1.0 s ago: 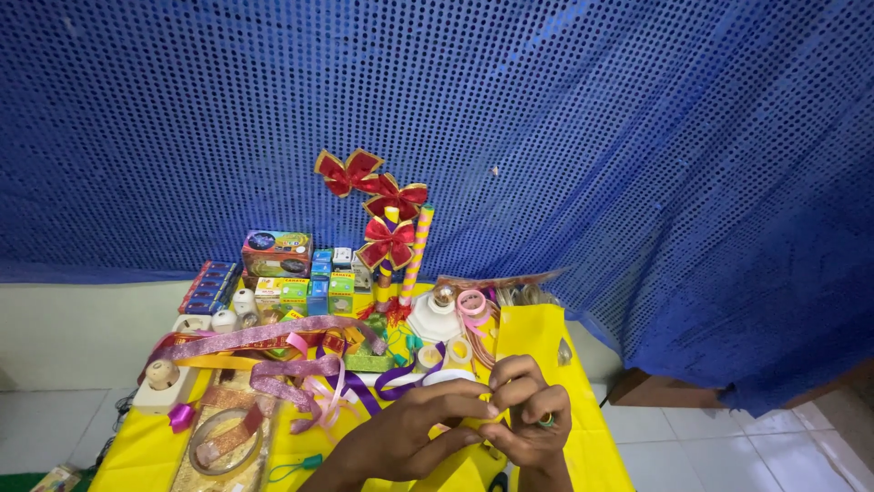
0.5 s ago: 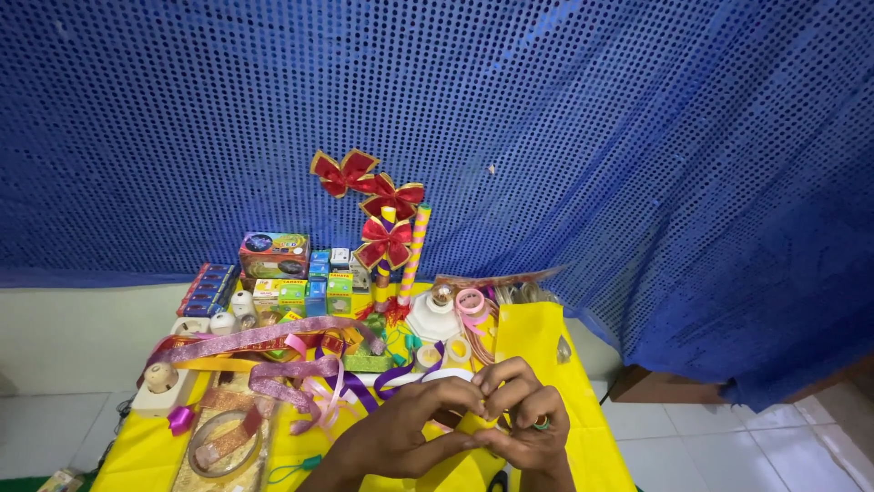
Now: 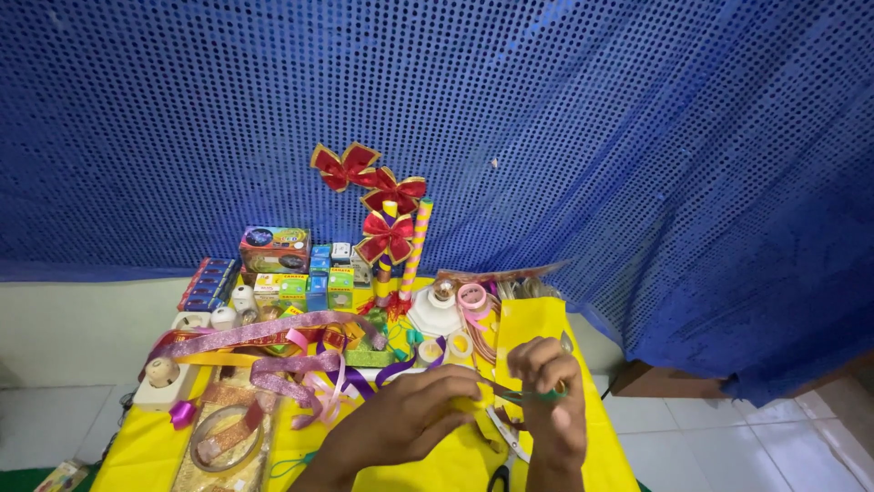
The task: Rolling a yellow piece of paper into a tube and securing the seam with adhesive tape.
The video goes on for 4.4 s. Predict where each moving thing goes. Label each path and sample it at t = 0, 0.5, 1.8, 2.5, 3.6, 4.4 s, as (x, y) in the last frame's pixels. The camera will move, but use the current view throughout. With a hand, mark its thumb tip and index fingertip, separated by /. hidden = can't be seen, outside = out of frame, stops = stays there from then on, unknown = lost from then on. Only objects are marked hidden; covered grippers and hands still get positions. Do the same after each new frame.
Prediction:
yellow paper tube: (444, 417) (438, 405) (439, 401) (436, 402) (436, 383) (440, 374)
small green plastic cap with loop: (549, 396) (523, 379) (512, 367) (484, 372) (463, 359) (453, 345)
left hand: (472, 418)/(478, 396) (462, 400)/(473, 383) (461, 401)/(472, 374) (460, 405)/(468, 377) (451, 384)/(436, 377) (447, 373)/(434, 355)
right hand: (553, 404)/(542, 392) (519, 379)/(528, 372) (497, 376)/(511, 349) (483, 380)/(480, 358) (459, 378)/(460, 350) (470, 374)/(508, 307)

